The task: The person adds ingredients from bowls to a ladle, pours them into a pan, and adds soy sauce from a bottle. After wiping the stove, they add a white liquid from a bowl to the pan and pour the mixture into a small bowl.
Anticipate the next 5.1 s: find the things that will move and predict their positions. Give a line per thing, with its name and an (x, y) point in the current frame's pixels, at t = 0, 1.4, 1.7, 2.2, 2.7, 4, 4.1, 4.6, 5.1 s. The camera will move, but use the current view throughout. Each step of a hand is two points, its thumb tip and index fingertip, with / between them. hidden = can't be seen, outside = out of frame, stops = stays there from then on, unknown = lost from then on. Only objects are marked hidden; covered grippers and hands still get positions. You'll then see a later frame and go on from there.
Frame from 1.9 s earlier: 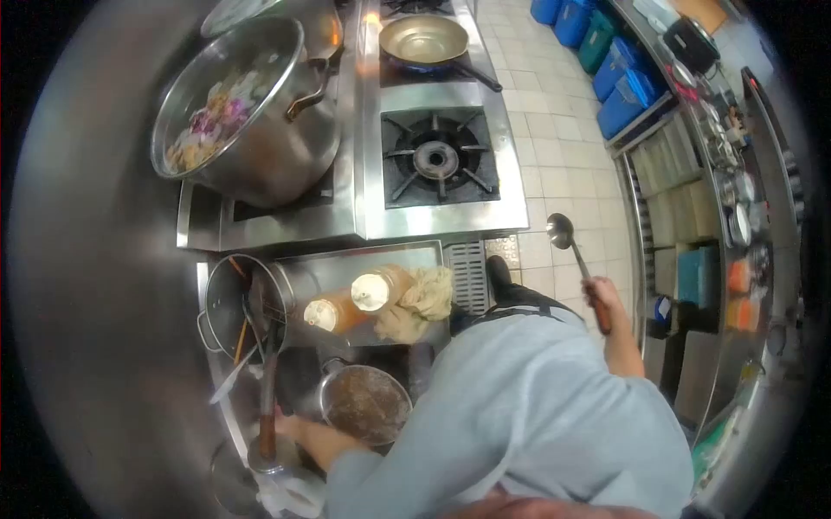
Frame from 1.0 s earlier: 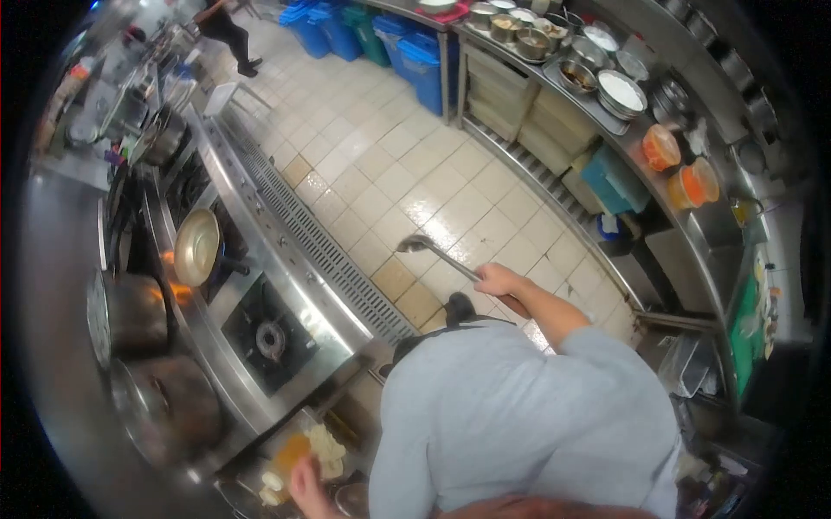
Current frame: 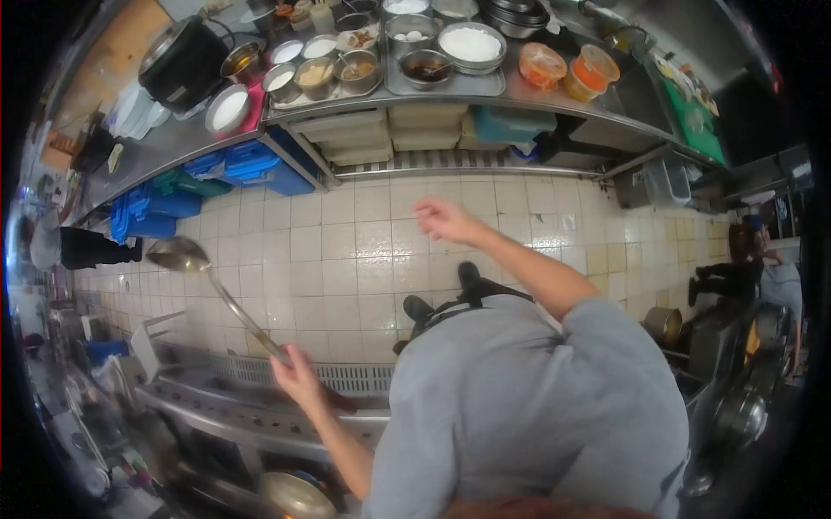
large metal ladle with wooden handle: (244, 319) (323, 148) (327, 140) (331, 136) (336, 129) (325, 130) (324, 130) (317, 136) (258, 159)
small sauce-coated metal spoon: hidden (432, 77) (433, 82) (435, 74) (440, 85) (388, 111) (387, 108) (423, 75) (423, 75)
left hand: (291, 348)/(292, 349) (307, 172)/(296, 175) (313, 160)/(302, 163) (318, 156)/(309, 159) (324, 149)/(316, 154) (311, 151)/(305, 158) (312, 151)/(305, 157) (307, 159)/(298, 168) (248, 189)/(240, 196)
right hand: (419, 221)/(415, 211) (437, 63)/(435, 56) (433, 68)/(433, 67) (436, 57)/(438, 58) (439, 68)/(439, 74) (392, 89)/(389, 92) (396, 83)/(391, 86) (430, 56)/(427, 55) (334, 70)/(335, 64)

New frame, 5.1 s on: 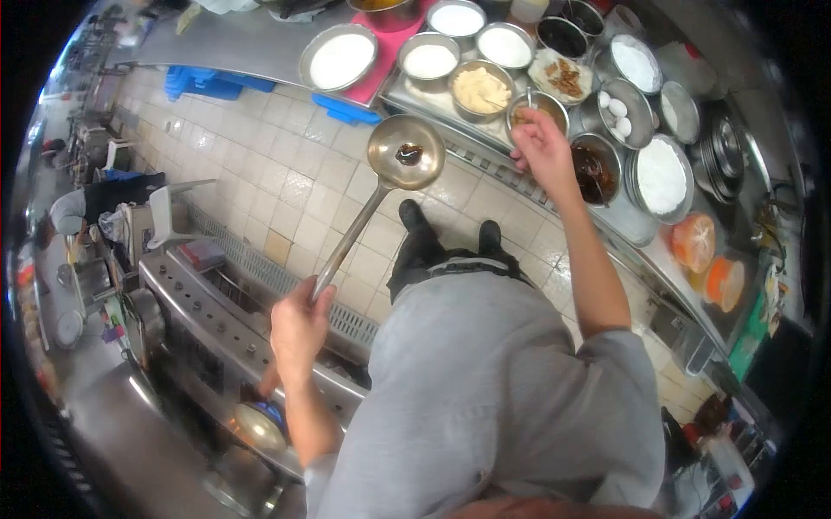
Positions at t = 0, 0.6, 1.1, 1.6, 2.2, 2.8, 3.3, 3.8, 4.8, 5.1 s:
large metal ladle with wooden handle: (353, 231) (300, 180) (306, 157) (312, 152) (311, 148) (310, 146) (312, 142) (311, 143) (294, 159) (289, 156)
small metal seasoning spoon: (530, 104) (490, 91) (506, 90) (478, 91) (498, 88) (500, 101) (504, 93) (512, 101) (460, 65) (446, 69)
left hand: (330, 291)/(317, 281) (265, 224)/(260, 213) (268, 203)/(261, 193) (273, 195)/(264, 182) (268, 192)/(263, 183) (270, 189)/(264, 179) (271, 187)/(265, 173) (269, 188)/(265, 173) (261, 202)/(257, 187) (256, 203)/(250, 188)
right hand: (516, 134)/(520, 113) (489, 103)/(489, 96) (507, 103)/(505, 95) (487, 105)/(482, 95) (508, 98)/(507, 93) (513, 98)/(507, 95) (517, 107)/(515, 100) (530, 99)/(523, 96) (470, 63)/(467, 60) (457, 61)/(451, 62)

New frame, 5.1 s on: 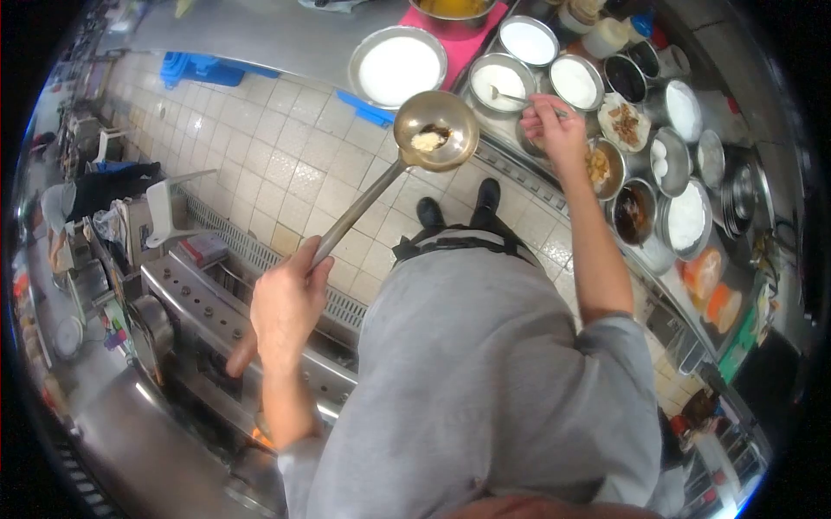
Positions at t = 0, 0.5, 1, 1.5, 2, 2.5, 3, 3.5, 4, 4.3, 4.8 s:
large metal ladle with wooden handle: (362, 204) (356, 193) (374, 170) (422, 132) (450, 107) (437, 100) (431, 97) (420, 102) (301, 154) (251, 148) (213, 161)
small metal seasoning spoon: (515, 99) (548, 100) (539, 102) (592, 106) (595, 92) (595, 103) (603, 102) (604, 146) (597, 155) (597, 155) hidden
left hand: (327, 263)/(314, 241) (320, 249)/(310, 227) (335, 219)/(326, 195) (380, 175)/(372, 150) (407, 141)/(399, 121) (390, 139)/(384, 120) (389, 133)/(381, 114) (375, 144)/(368, 122) (283, 243)/(257, 227) (232, 227)/(220, 214) (200, 228)/(195, 226)
right hand: (540, 101)/(530, 98) (578, 104)/(565, 97) (577, 132)/(566, 116) (614, 114)/(604, 109) (639, 127)/(627, 114) (614, 114)/(605, 106) (645, 119)/(635, 108) (624, 117)/(618, 105) (630, 92)/(620, 63) outside outside

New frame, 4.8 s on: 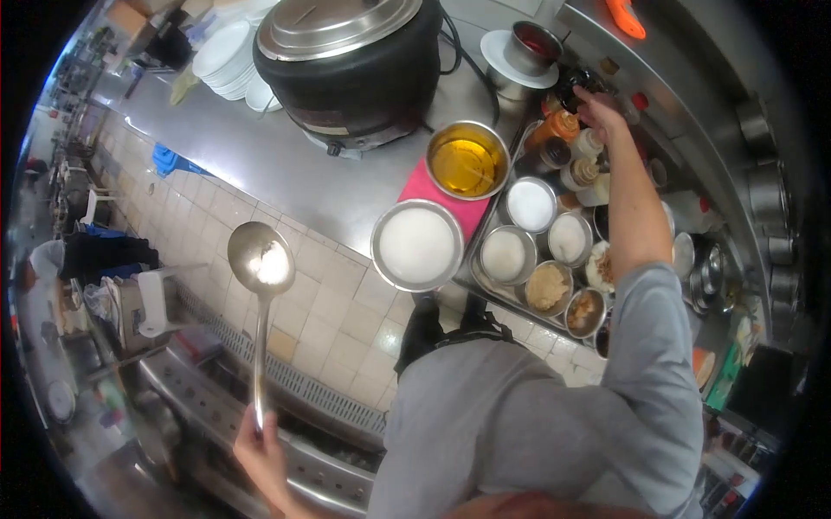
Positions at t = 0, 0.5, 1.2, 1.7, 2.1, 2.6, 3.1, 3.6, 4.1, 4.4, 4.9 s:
large metal ladle with wooden handle: (261, 348) (260, 348) (246, 360) (243, 364) (244, 361) (243, 362) (243, 363) (278, 421) outside outside outside
soy sauce bottle with red and gold label: (571, 88) (571, 88) (568, 88) (582, 90) (583, 81) (532, 69) (508, 91) (488, 137) (519, 225) (495, 328) (419, 435)
left hand: (268, 416)/(256, 407) (265, 413)/(254, 403) (265, 420)/(257, 412) (263, 425)/(259, 418) (264, 421)/(259, 412) (261, 420)/(255, 410) (262, 417)/(253, 408) (308, 465)/(302, 461) outside outside outside
right hand: (570, 88)/(579, 98) (581, 88)/(582, 91) (585, 84)/(585, 86) (610, 67)/(608, 71) (633, 60)/(628, 56) (590, 53)/(592, 49) (566, 68)/(564, 69) (542, 118)/(543, 119) (590, 251)/(592, 249) (529, 363)/(519, 354) (416, 480)/(411, 473)

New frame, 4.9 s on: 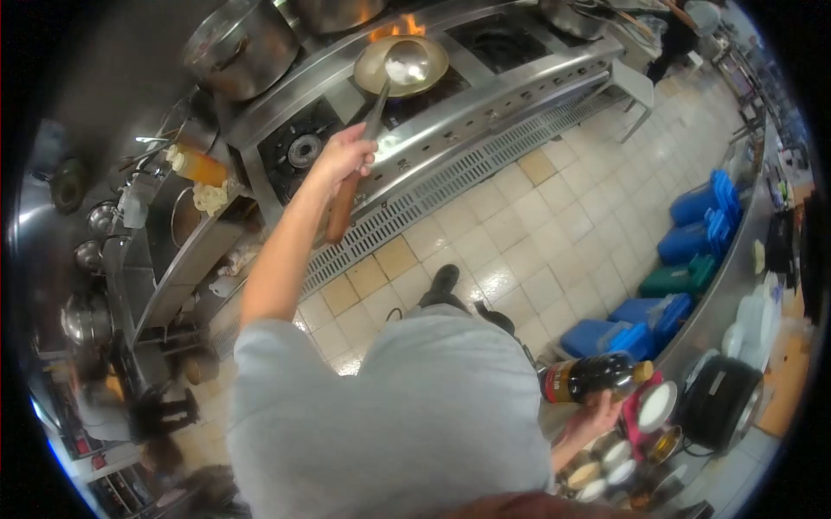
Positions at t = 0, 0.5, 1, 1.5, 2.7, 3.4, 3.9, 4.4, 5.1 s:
large metal ladle with wooden handle: (375, 118) (375, 108) (380, 96) (389, 103) (375, 104) (374, 100) (367, 100) (366, 89) (305, 125)
soy sauce bottle with red and gold label: (591, 379) (566, 281) (568, 215) (576, 173) (518, 142) (530, 156) (526, 160) (526, 163) (517, 148)
left hand: (375, 143)/(381, 131) (372, 118)/(369, 119) (379, 99)/(380, 104) (382, 103)/(384, 109) (371, 104)/(374, 109) (366, 93)/(374, 100) (365, 86)/(365, 93) (356, 104)/(354, 93) (308, 145)/(302, 145)
right hand: (610, 390)/(614, 386) (589, 297)/(594, 290) (587, 220)/(592, 222) (590, 176)/(594, 175) (531, 147)/(535, 143) (542, 159)/(544, 160) (538, 164)/(540, 164) (535, 170)/(538, 167) (530, 151)/(534, 149)

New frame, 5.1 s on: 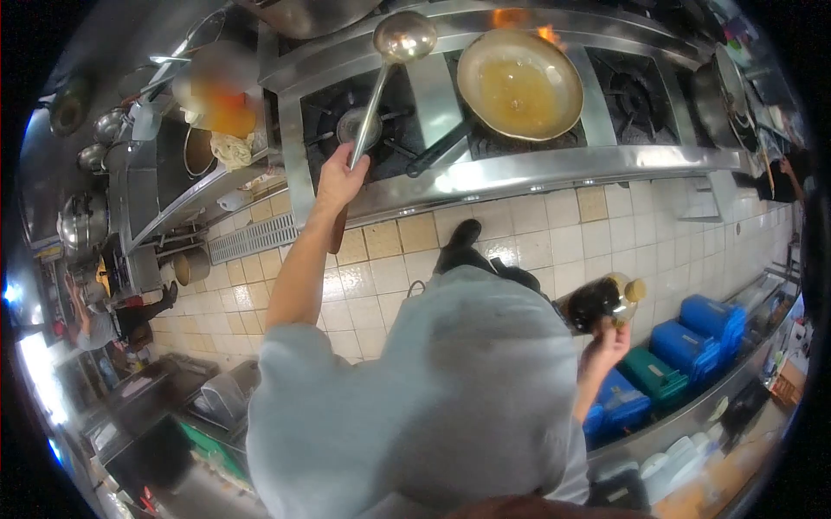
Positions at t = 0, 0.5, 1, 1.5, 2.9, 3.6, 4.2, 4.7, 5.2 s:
large metal ladle with wooden handle: (370, 114) (383, 124) stops
soy sauce bottle with red and gold label: (599, 302) (577, 262) (563, 236) (557, 246) (546, 215) (569, 178) (559, 161) (578, 156) (581, 155)
left hand: (367, 158)/(358, 149) (366, 157)/(354, 141) (409, 117)/(408, 94) (527, 224)/(555, 223) (548, 183)/(558, 156) (375, 270)/(369, 259) (373, 344)/(367, 343) (360, 310)/(364, 305) (364, 306)/(369, 304)
right hand: (607, 319)/(612, 314) (591, 276)/(596, 274) (566, 254)/(571, 248) (551, 275)/(559, 272) (545, 239)/(556, 235) (571, 149)/(572, 142) (554, 132)/(559, 132) (572, 129)/(583, 133) (572, 126)/(582, 131)

